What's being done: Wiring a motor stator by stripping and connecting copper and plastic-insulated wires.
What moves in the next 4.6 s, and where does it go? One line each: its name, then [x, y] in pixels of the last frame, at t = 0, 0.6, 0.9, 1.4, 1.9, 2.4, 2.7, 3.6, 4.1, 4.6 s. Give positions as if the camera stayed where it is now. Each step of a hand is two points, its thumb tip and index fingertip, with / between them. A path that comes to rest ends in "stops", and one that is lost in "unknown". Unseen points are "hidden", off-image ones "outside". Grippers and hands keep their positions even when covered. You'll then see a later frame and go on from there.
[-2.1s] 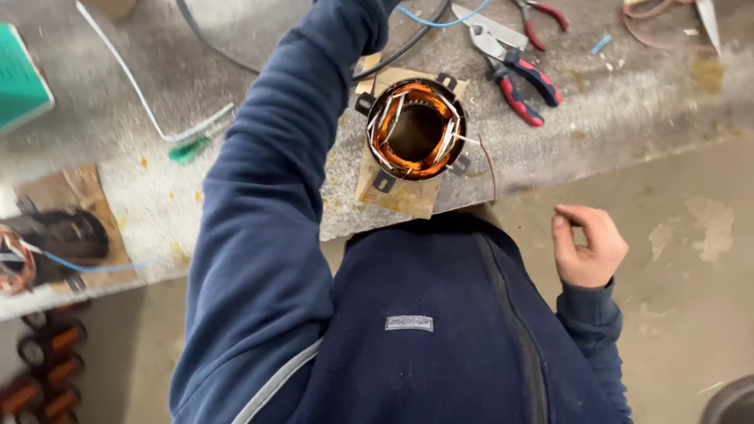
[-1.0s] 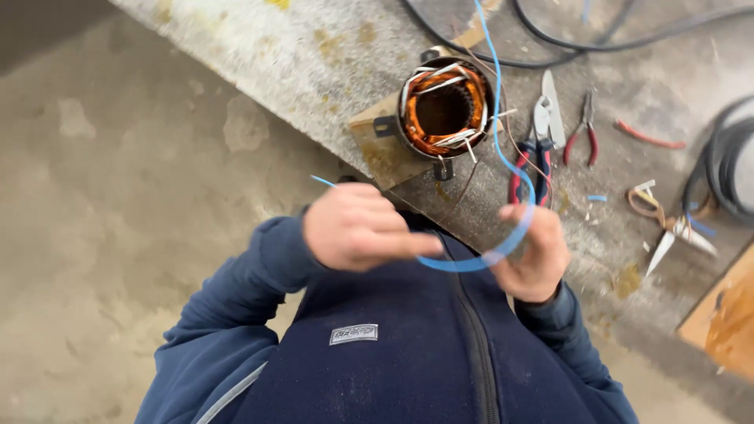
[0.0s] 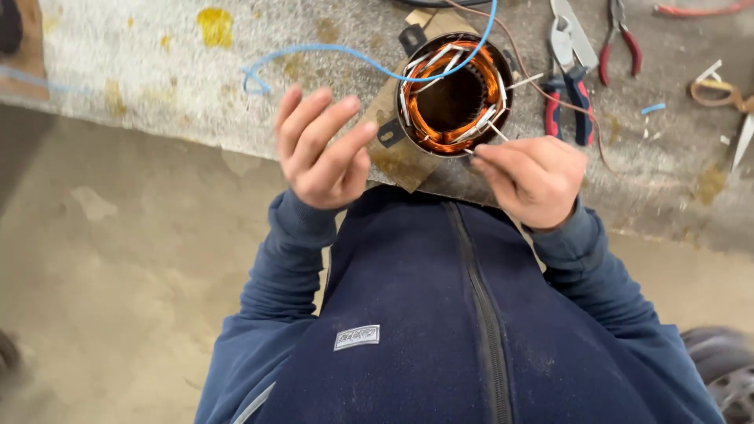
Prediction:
long blue insulated wire: [383, 68] [381, 101] [389, 135] [367, 123] [217, 73] [345, 137] [321, 100] [321, 94] [265, 121] [246, 119]
left hand: [346, 132]/[362, 118] [367, 123]/[373, 115] [374, 121]/[376, 113] [348, 131]/[351, 125] [231, 79]/[223, 62] [351, 205]/[383, 200] [363, 198]/[378, 197] [412, 234]/[411, 219] [397, 200]/[392, 194] [381, 218]/[402, 201]
right hand: [477, 165]/[485, 152] [487, 205]/[508, 188] [489, 173]/[511, 161] [527, 253]/[534, 253] [436, 234]/[443, 231] [396, 228]/[388, 198] [418, 221]/[415, 240] [437, 223]/[451, 217] [579, 149]/[568, 154] [538, 106]/[552, 109]

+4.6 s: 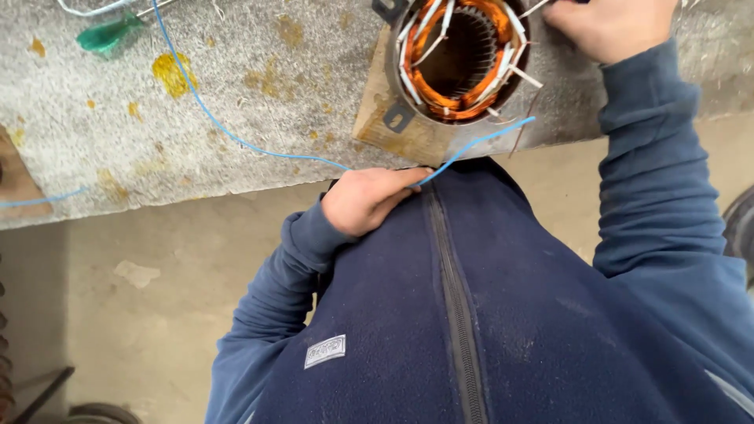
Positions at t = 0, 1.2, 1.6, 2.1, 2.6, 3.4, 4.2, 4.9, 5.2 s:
long blue insulated wire: [242, 143] [223, 107] [220, 96] [201, 90] [180, 125] [243, 162] stops
short blue wire piece: hidden hidden hidden [483, 139] [489, 169] [499, 223] [479, 187] [502, 157] [460, 152]
red and navy handled wire cutters: hidden [441, 198] [435, 200] [443, 201] [532, 181] [643, 49] [682, 55] stops
left hand: [409, 198]/[426, 175] [410, 197]/[426, 169] [407, 203]/[421, 180] [421, 189]/[426, 191] [315, 137]/[319, 133] [453, 230]/[458, 220] [427, 223]/[449, 204] [501, 189]/[500, 166] [442, 172]/[452, 163]
right hand: [554, 15]/[572, 12] [439, 210]/[444, 174] [441, 215]/[437, 179] [444, 211]/[438, 178] [528, 184]/[535, 164] [631, 76]/[676, 13] [521, 167]/[514, 162] [519, 149]/[509, 141] [510, 146]/[516, 137]

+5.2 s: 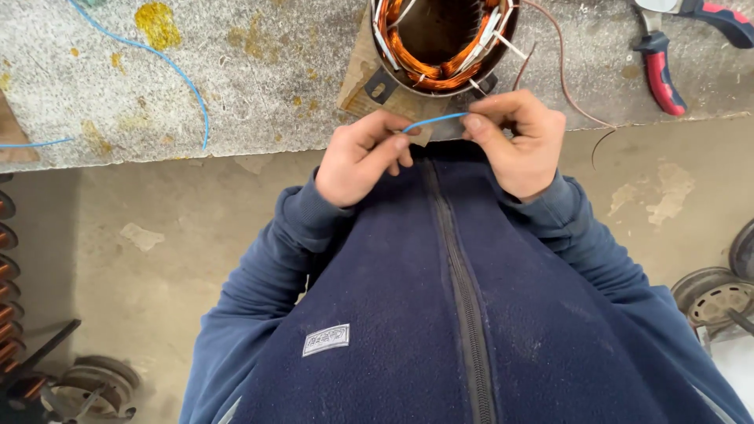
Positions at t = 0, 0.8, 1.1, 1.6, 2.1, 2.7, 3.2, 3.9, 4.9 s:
short blue wire piece: [424, 121] [429, 119] [427, 109] [435, 103] [442, 103] [425, 108] [434, 126] [446, 189] [417, 146]
left hand: [406, 141]/[417, 134] [408, 138]/[412, 121] [411, 130]/[414, 117] [414, 126]/[416, 111] [425, 132]/[420, 124] [412, 137]/[423, 131] [404, 151]/[417, 130] [424, 198]/[434, 186] [407, 154]/[418, 152]
right hand: [474, 116]/[482, 107] [467, 118]/[471, 106] [475, 109]/[484, 97] [466, 97]/[475, 87] [475, 82]/[482, 75] [462, 82]/[470, 73] [487, 114]/[495, 99] [484, 180]/[483, 176] [691, 34]/[712, 23]

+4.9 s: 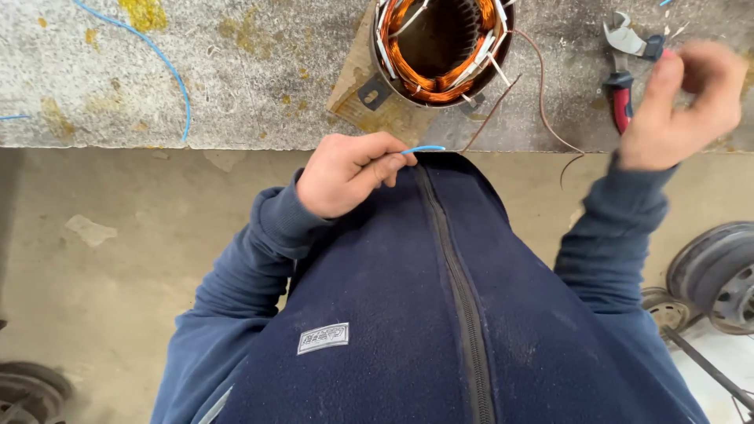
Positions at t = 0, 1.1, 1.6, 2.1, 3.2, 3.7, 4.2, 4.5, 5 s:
short blue wire piece: [410, 151] [456, 163] [451, 178] [451, 181] [457, 207] [456, 206] [464, 221] [466, 222] [490, 199]
red and navy handled wire cutters: [636, 65] [482, 176] [475, 180] [479, 185] [478, 185] [471, 195] [483, 202] [487, 205] [499, 203]
left hand: [400, 158]/[410, 157] [452, 178]/[459, 173] [450, 191]/[440, 189] [452, 193]/[449, 184] [447, 214]/[448, 217] [446, 213]/[443, 207] [449, 224]/[451, 222] [452, 226]/[449, 224] [463, 205]/[482, 196]
right hand: [664, 62]/[682, 54] [467, 192]/[476, 172] [466, 189]/[467, 139] [476, 182]/[477, 165] [459, 170]/[474, 157] [446, 204]/[461, 181] [441, 207]/[471, 188] [444, 212]/[478, 190] [479, 202]/[488, 172]

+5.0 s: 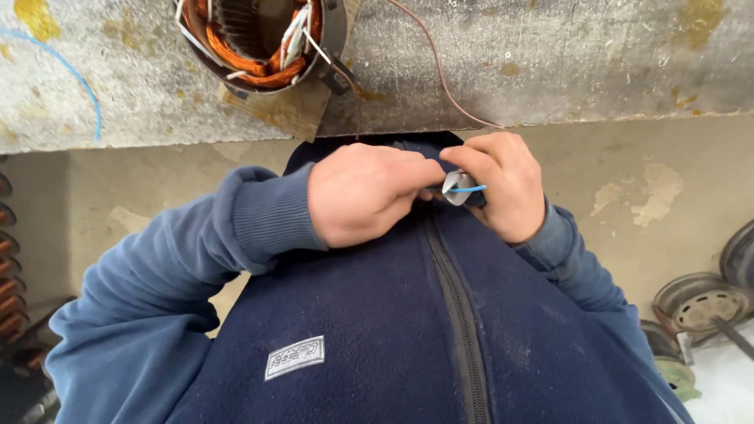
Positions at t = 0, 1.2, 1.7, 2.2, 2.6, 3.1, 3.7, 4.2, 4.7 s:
short blue wire piece: [445, 190] [378, 164] [356, 131] [345, 114] [343, 110] [289, 129] [249, 140] [282, 122] [280, 132]
red and navy handled wire cutters: [467, 188] [725, 131] [669, 32] [683, 38] [517, 96] stops
left hand: [415, 199]/[437, 187] [367, 174]/[383, 175] [354, 140]/[366, 134] [345, 125]/[342, 102] [341, 123]/[334, 98] [336, 127]/[342, 102] [345, 136]/[342, 107] [338, 158]/[350, 137] [338, 156]/[352, 141]
right hand: [449, 187]/[451, 154] [716, 131]/[750, 106] [631, 65]/[649, 37] [649, 50]/[671, 45] [395, 134]/[387, 106] [401, 121]/[373, 96] [417, 133]/[399, 111] [407, 159]/[402, 151] [411, 163]/[405, 163]

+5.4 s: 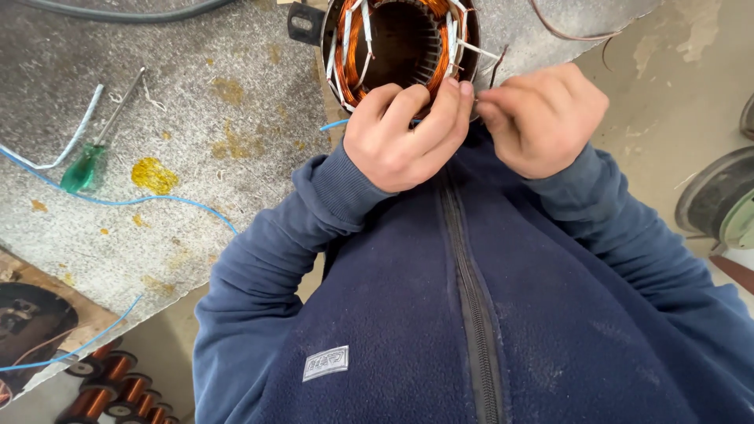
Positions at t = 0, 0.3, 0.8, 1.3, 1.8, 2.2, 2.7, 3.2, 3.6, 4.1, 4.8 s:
short blue wire piece: [342, 122] [341, 122] [340, 120] [344, 113] [340, 109] [348, 112] [345, 109] [346, 113] [342, 110] [345, 110] [352, 99]
left hand: [438, 107]/[461, 83] [442, 109]/[465, 86] [439, 106]/[464, 83] [442, 101]/[466, 80] [446, 99]/[473, 77] [449, 97]/[472, 79] [450, 98]/[478, 76] [447, 101]/[474, 81] [448, 96]/[471, 79] [448, 98]/[480, 74] [451, 85]/[484, 65]
right hand: [475, 95]/[492, 92] [493, 104]/[485, 107] [478, 104]/[489, 91] [485, 123]/[511, 72] [501, 90]/[489, 114] [508, 109]/[528, 89] [496, 98]/[487, 105] [489, 105]/[499, 93] [503, 98]/[489, 116] [492, 98]/[500, 93] outside

